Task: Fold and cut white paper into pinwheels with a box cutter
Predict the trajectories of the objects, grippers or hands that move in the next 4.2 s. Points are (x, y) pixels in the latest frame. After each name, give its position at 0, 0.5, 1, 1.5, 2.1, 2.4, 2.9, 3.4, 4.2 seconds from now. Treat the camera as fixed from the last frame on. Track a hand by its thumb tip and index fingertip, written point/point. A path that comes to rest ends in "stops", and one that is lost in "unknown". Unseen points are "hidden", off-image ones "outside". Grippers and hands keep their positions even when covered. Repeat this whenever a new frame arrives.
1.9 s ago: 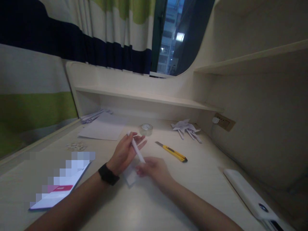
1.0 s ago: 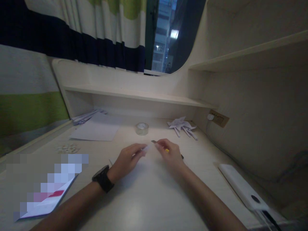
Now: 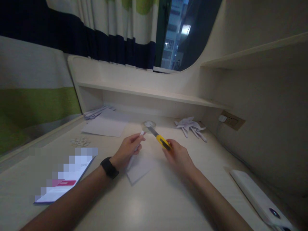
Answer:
rolled white paper tube: (135, 150) (139, 138) (140, 137) (140, 137) (140, 136) stops
right hand: (165, 150)/(166, 142) (163, 154)/(160, 143) stops

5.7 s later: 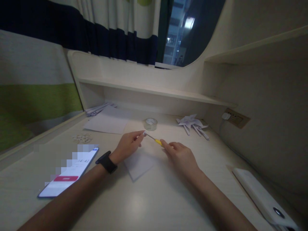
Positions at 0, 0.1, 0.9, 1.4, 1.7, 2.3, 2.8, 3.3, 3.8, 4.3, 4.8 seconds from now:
rolled white paper tube: (144, 134) (144, 135) (144, 131) (145, 130) (145, 130) (144, 130) (142, 131) (148, 143) (155, 149) (156, 149) (143, 151)
yellow box cutter: (159, 142) (162, 142) (163, 141) (165, 151) (166, 152) (162, 140) (165, 139) (169, 138) (169, 142) (170, 143) (169, 136)
left hand: (144, 135)/(147, 134) (144, 136)/(147, 136) (143, 134)/(148, 131) (144, 132)/(146, 128) (145, 132)/(146, 128) (145, 131)/(145, 130) (144, 131)/(145, 131) (152, 142)/(153, 145) (155, 150)/(156, 153) (156, 149)/(159, 149) (153, 142)/(155, 137)
right hand: (166, 151)/(161, 141) (168, 150)/(162, 141) (167, 145)/(162, 143) (165, 146)/(160, 150) (166, 146)/(161, 151) (167, 146)/(163, 139) (171, 144)/(168, 139) (161, 148)/(162, 146) (161, 152)/(161, 153) (162, 151)/(162, 153) (168, 141)/(164, 142)

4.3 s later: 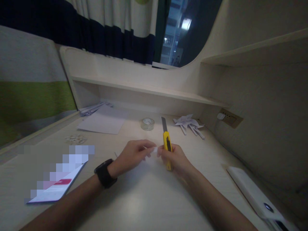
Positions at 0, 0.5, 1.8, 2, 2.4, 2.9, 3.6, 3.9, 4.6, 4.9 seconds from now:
rolled white paper tube: (154, 149) (139, 151) (133, 150) (133, 150) (135, 148) (139, 134) (139, 129) (143, 134) (146, 133) (146, 133)
yellow box cutter: (167, 142) (166, 136) (160, 142) (160, 142) (161, 142) (159, 145) (170, 137) (176, 145) (180, 145) (180, 145)
left hand: (153, 149)/(156, 150) (150, 142)/(152, 137) (143, 134)/(145, 133) (143, 134)/(145, 133) (145, 134)/(145, 133) (144, 135)/(146, 133) (141, 131)/(144, 130) (141, 136)/(143, 135) (154, 135)/(155, 133) (141, 129)/(143, 129)
right hand: (159, 151)/(159, 153) (165, 141)/(161, 142) (163, 148)/(162, 139) (163, 148)/(162, 139) (163, 148)/(162, 140) (159, 150)/(156, 144) (173, 141)/(168, 138) (179, 148)/(178, 145) stops

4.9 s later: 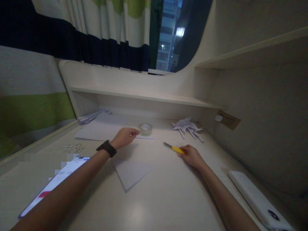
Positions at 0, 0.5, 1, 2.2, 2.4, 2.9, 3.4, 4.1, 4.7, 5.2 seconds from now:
yellow box cutter: (178, 150) (181, 153) (181, 153) (181, 153) (181, 153) (181, 153) (181, 153) (178, 149) (171, 152) (160, 160)
square white paper: (132, 171) (133, 172) (137, 171) (138, 171) (136, 173) (137, 172) (134, 171) (144, 169) (146, 171) (148, 177)
left hand: (138, 135)/(140, 135) (124, 185)/(133, 160) (133, 177)/(137, 160) (130, 174)/(135, 161) (134, 175)/(140, 161) (119, 174)/(125, 162) (111, 174)/(114, 164) (143, 184)/(144, 164) (142, 183)/(146, 171) (142, 194)/(146, 171)
right hand: (179, 154)/(179, 150) (151, 177)/(146, 162) (149, 172)/(144, 167) (148, 174)/(144, 162) (139, 174)/(136, 161) (153, 170)/(150, 161) (161, 169)/(157, 161) (178, 153)/(176, 147) (171, 157)/(171, 153) (160, 169)/(159, 165)

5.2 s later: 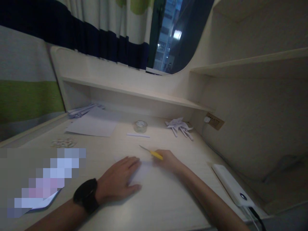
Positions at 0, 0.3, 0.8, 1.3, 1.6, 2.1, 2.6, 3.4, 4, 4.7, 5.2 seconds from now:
yellow box cutter: (156, 155) (157, 156) (160, 150) (160, 149) (161, 149) (162, 151) (171, 155) stops
square white paper: (143, 170) (144, 169) (140, 169) (140, 167) (141, 170) (141, 160) (148, 146) (143, 153) (146, 151) (138, 151) (138, 153)
left hand: (138, 185)/(142, 165) (135, 181)/(140, 171) (128, 183)/(137, 171) (136, 177)/(135, 175) (131, 176)/(135, 175) (130, 164)/(133, 164) (142, 147)/(145, 144) (135, 148)/(136, 147) (133, 148)/(137, 143) (127, 136)/(140, 145) (136, 149)/(137, 145)
right hand: (155, 164)/(153, 160) (156, 165)/(154, 160) (160, 157)/(159, 151) (163, 155)/(162, 150) (164, 154)/(165, 153) (164, 154)/(164, 152) (145, 152)/(147, 140) (157, 153)/(153, 146) (158, 153)/(155, 151) (151, 158)/(148, 150) (150, 158)/(149, 143)

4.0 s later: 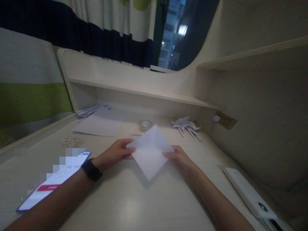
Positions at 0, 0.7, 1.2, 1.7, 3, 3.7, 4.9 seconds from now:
square white paper: (151, 152) (143, 152) (143, 155) (155, 156) (156, 157) (160, 154) (159, 160)
left hand: (138, 149)/(142, 144) (131, 136)/(145, 146) (141, 150)/(142, 146) (148, 156)/(144, 161) (146, 153)/(148, 152) (148, 154)/(149, 149) (146, 153)/(148, 150)
right hand: (163, 155)/(160, 153) (156, 160)/(153, 151) (155, 160)/(155, 144) (155, 151)/(158, 144) (156, 155)/(155, 152) (156, 155)/(161, 147) (166, 146)/(165, 144)

